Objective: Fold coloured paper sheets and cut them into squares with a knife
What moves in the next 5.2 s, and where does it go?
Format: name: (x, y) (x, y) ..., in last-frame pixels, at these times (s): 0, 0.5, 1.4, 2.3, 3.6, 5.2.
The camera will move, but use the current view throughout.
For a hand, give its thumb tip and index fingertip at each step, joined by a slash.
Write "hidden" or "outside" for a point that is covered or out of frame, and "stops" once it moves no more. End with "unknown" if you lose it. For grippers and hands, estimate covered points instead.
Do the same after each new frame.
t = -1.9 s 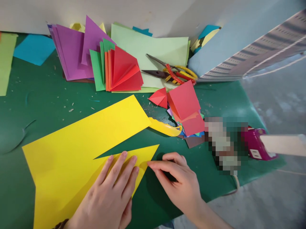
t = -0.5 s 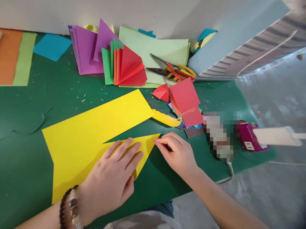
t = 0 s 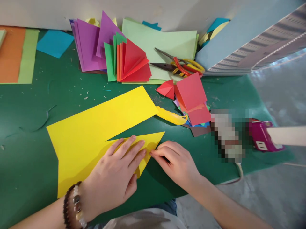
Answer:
yellow paper sheet with a pointed end: (99, 159) (100, 160) (100, 160) (100, 159) (97, 158) (136, 179)
left hand: (140, 173)/(149, 152) (139, 173)/(148, 153) (139, 174)/(147, 153) (140, 171)/(147, 153) (145, 177)/(148, 153) outside
right hand: (154, 150)/(156, 157) (150, 160)/(150, 166) (141, 177)/(144, 186) (142, 180)/(144, 187) (162, 137)/(162, 141) (188, 228)/outside

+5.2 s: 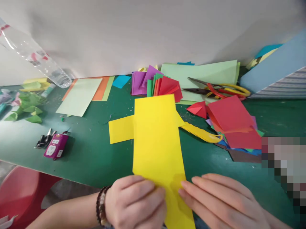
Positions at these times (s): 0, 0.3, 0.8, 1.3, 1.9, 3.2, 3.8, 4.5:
yellow paper sheet with a pointed end: (158, 156) (166, 161) (167, 159) (167, 158) (165, 152) (164, 145) stops
left hand: (157, 218)/(161, 210) (165, 190)/(166, 186) (165, 185)/(168, 185) (165, 180)/(160, 171) (165, 176)/(158, 169) (158, 164)/(166, 161) (158, 166)/(162, 166) (155, 169)/(161, 165)
right hand: (195, 204)/(180, 203) (192, 190)/(178, 183) (192, 188)/(183, 181) (192, 188)/(184, 181) (184, 185)/(174, 178) (176, 168)/(185, 172) (174, 166)/(184, 170) (174, 165)/(183, 170)

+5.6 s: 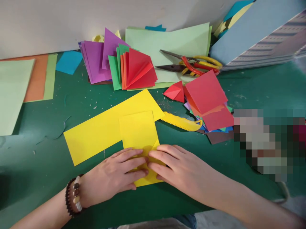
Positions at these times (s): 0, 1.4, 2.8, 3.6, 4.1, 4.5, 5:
left hand: (136, 185)/(146, 172) (138, 185)/(150, 165) (139, 182)/(149, 167) (136, 181)/(154, 171) (137, 182)/(153, 174) stops
right hand: (158, 169)/(150, 165) (160, 168)/(151, 164) (160, 139)/(161, 142) (168, 177)/(169, 180) (169, 177)/(168, 186) (174, 181)/(173, 188) (165, 182)/(164, 191)

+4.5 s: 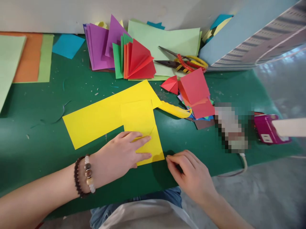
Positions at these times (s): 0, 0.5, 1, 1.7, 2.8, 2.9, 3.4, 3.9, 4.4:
left hand: (138, 163)/(151, 156) (138, 162)/(151, 156) (139, 164)/(150, 156) (131, 181)/(151, 156) (141, 161)/(153, 157) (139, 157)/(152, 156) (138, 157)/(150, 158) (138, 166)/(151, 157) (136, 176)/(152, 157)
right hand: (169, 159)/(168, 164) (161, 160)/(160, 167) (147, 163)/(146, 168) (133, 169)/(132, 175) (155, 162)/(155, 171) (151, 163)/(151, 172) (131, 169)/(131, 177) (160, 161)/(160, 167) (171, 152)/(171, 143)

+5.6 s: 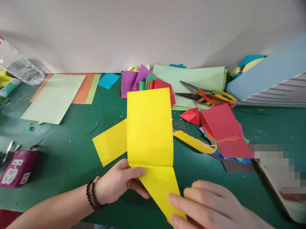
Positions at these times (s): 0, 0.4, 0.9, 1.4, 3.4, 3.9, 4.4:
yellow paper sheet with a pointed end: (152, 146) (155, 145) (141, 151) (140, 166) (137, 159) (141, 173) (140, 176)
left hand: (148, 169)/(157, 169) (147, 171)/(152, 165) (151, 181)/(160, 173) (168, 210)/(177, 194) (133, 134)/(133, 136) (144, 148)/(143, 143) (149, 152)/(148, 147)

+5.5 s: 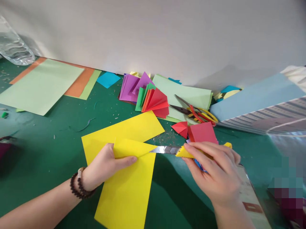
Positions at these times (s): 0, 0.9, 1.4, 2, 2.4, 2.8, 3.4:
yellow paper sheet with a pointed end: (127, 184) (127, 180) (131, 178) (134, 181) (133, 186) (132, 186) (134, 181)
yellow utility knife: (189, 151) (187, 152) (181, 154) (179, 153) (179, 153) (182, 153) (182, 153)
left hand: (141, 159)/(138, 154) (140, 157)/(135, 156) (142, 158)/(141, 149) (143, 157)/(143, 150) (144, 162)/(144, 156) (143, 161)/(141, 160) (143, 159)/(143, 153)
right hand: (184, 151)/(183, 146) (184, 152)/(185, 148) (177, 155)/(178, 151) (175, 155)/(176, 149) (176, 154)/(176, 148) (179, 154)/(180, 149) (179, 153)/(180, 149)

